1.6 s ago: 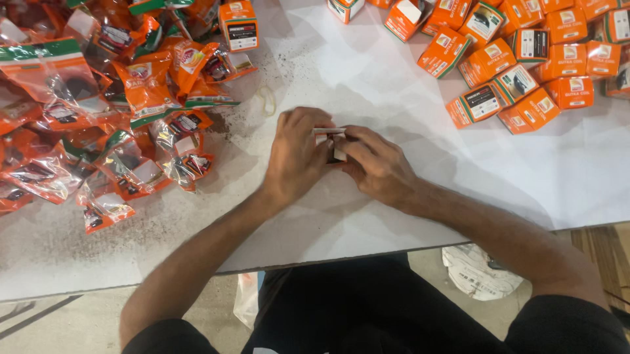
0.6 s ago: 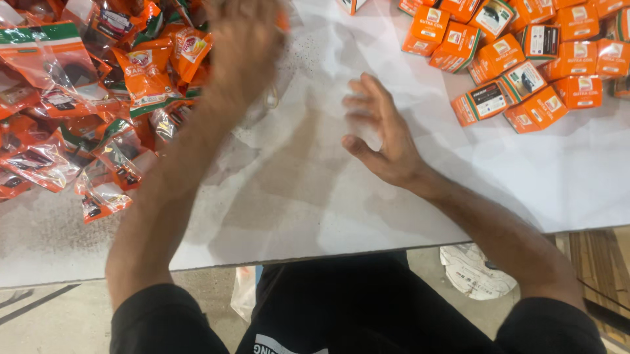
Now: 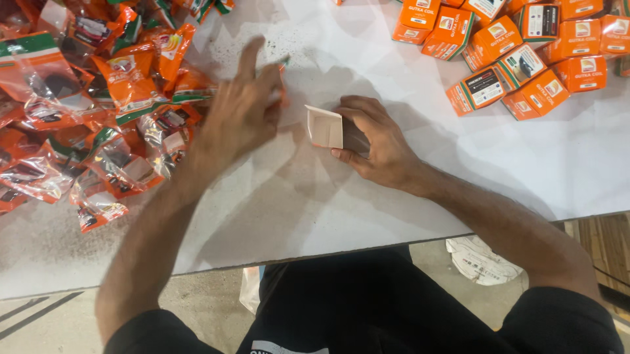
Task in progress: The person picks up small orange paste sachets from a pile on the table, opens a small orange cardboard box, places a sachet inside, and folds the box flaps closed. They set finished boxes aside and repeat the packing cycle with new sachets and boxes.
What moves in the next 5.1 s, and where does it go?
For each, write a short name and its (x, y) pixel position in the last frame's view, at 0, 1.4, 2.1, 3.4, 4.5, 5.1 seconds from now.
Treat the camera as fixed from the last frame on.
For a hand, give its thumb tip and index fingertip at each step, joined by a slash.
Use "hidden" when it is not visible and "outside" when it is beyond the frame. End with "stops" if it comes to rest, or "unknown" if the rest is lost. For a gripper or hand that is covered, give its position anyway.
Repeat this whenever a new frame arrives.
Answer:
small orange cardboard box: (327, 129) (322, 145) (327, 149) (399, 72) stops
small orange cardboard box: hidden hidden hidden (262, 25) (323, 142) (323, 133)
orange and green sachet: (279, 84) (317, 143) hidden hidden hidden hidden
left hand: (275, 103)/(272, 87) (327, 138)/(323, 130) (325, 168)/(323, 143) (256, 58)/(251, 24) (310, 154)/(279, 140) (298, 156)/(300, 139)
right hand: (334, 154)/(336, 114) (335, 163)/(335, 136) (334, 159)/(348, 136) (327, 154)/(333, 99) (329, 166)/(314, 112) (326, 159)/(320, 110)

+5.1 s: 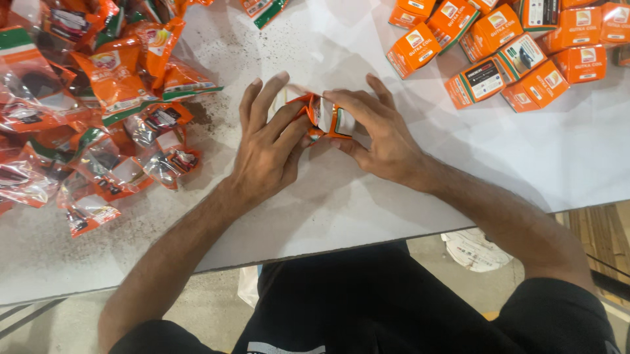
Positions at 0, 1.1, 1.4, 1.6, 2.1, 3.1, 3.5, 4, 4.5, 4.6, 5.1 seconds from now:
small orange cardboard box: hidden hidden hidden hidden hidden hidden hidden hidden outside (318, 111) (319, 117)
orange and green sachet: (308, 117) (339, 126) (336, 128) (328, 128) (318, 125) hidden hidden hidden hidden hidden hidden
orange and green sachet: (264, 10) (264, 10) (264, 10) (264, 10) (264, 10) (264, 10) (242, 35) (219, 61) (219, 61) (219, 61) (244, 90)
left hand: (308, 142)/(310, 124) (346, 146)/(339, 116) (339, 131)/(337, 108) (317, 132)/(311, 102) (307, 131)/(320, 117) (327, 156)/(321, 142) unknown
right hand: (336, 145)/(330, 94) (337, 152)/(341, 109) (334, 152)/(340, 105) (330, 152)/(336, 98) (331, 153)/(329, 119) (331, 151)/(345, 120) (358, 90)/(401, 45) (319, 141)/(325, 87) (325, 125)/(338, 57) (324, 132)/(335, 58) (324, 144)/(327, 105)

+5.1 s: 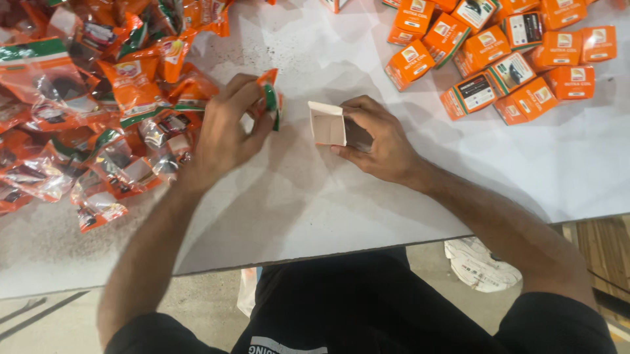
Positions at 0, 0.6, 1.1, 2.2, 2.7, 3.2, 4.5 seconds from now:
small orange cardboard box: (329, 126) (332, 126) (319, 127) (339, 124) (353, 77) hidden hidden
small orange cardboard box: hidden hidden hidden hidden hidden (342, 45) (336, 120)
orange and green sachet: (264, 98) (327, 133) hidden hidden hidden hidden hidden
orange and green sachet: (207, 16) (207, 16) (207, 16) (207, 16) (207, 16) (207, 16) (334, 119)
left hand: (274, 116)/(271, 98) (327, 137)/(325, 123) (318, 123)/(323, 117) (330, 143)/(327, 130) (309, 78)/(312, 39) (326, 8)/outside (344, 124)/(336, 105)
right hand: (333, 151)/(336, 116) (331, 156)/(332, 117) (332, 153)/(326, 122) (336, 142)/(353, 111) (360, 98)/(362, 60) (337, 116)/(380, 50) (334, 145)/(341, 105)

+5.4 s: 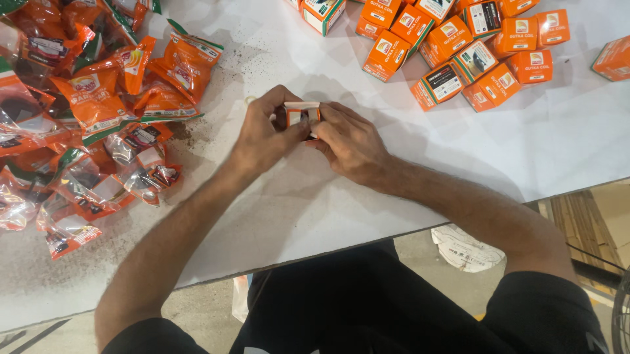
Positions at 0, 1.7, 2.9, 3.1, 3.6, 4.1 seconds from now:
small orange cardboard box: (303, 121) (327, 47) stops
small orange cardboard box: hidden outside (306, 119) (304, 116) (298, 120) (310, 127)
orange and green sachet: (187, 64) (187, 64) (305, 122) (303, 118) (296, 123) hidden
left hand: (308, 126)/(303, 112) (225, 40)/(235, 7) (304, 130)/(306, 117) (299, 119)/(281, 96) (278, 130)/(295, 118) (307, 136)/(308, 112)
right hand: (312, 144)/(315, 127) (307, 127)/(328, 65) (312, 149)/(315, 107) (316, 148)/(316, 97) (312, 147)/(300, 111) (316, 146)/(316, 116)

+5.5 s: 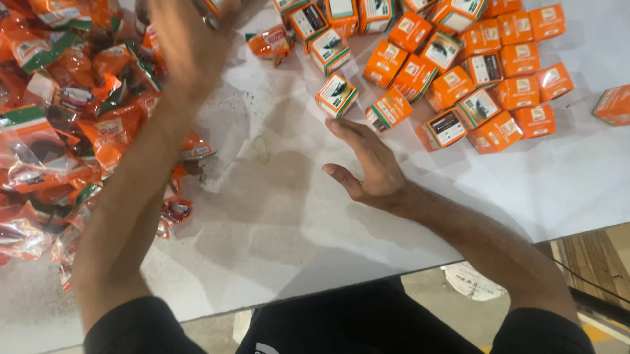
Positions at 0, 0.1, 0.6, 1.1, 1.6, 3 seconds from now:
small orange cardboard box: (212, 10) (293, 50) (313, 159) (317, 162) (311, 166) (315, 171)
orange and green sachet: (270, 43) (270, 43) (286, 58) (305, 189) (312, 166) hidden
left hand: (247, 45)/(237, 30) (284, 110)/(287, 90) (276, 76)/(288, 47) (300, 190)/(286, 191) (311, 180)/(309, 166) (315, 191)/(312, 173)
right hand: (324, 170)/(335, 122) (321, 178)/(336, 120) (314, 183)/(321, 138) (321, 188)/(323, 152) (316, 193)/(320, 154) (318, 188)/(331, 166)

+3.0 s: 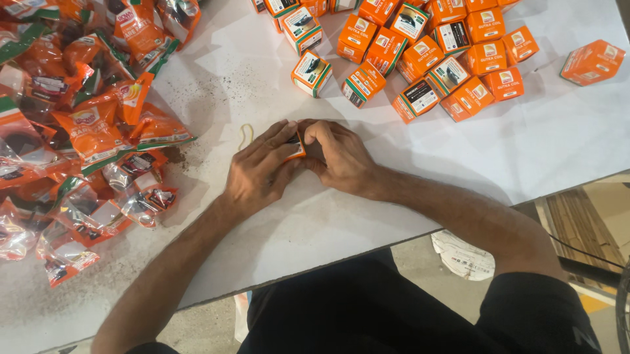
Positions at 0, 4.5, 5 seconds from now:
right hand: (301, 163)/(311, 137) (322, 99)/(322, 56) (320, 97)/(324, 58)

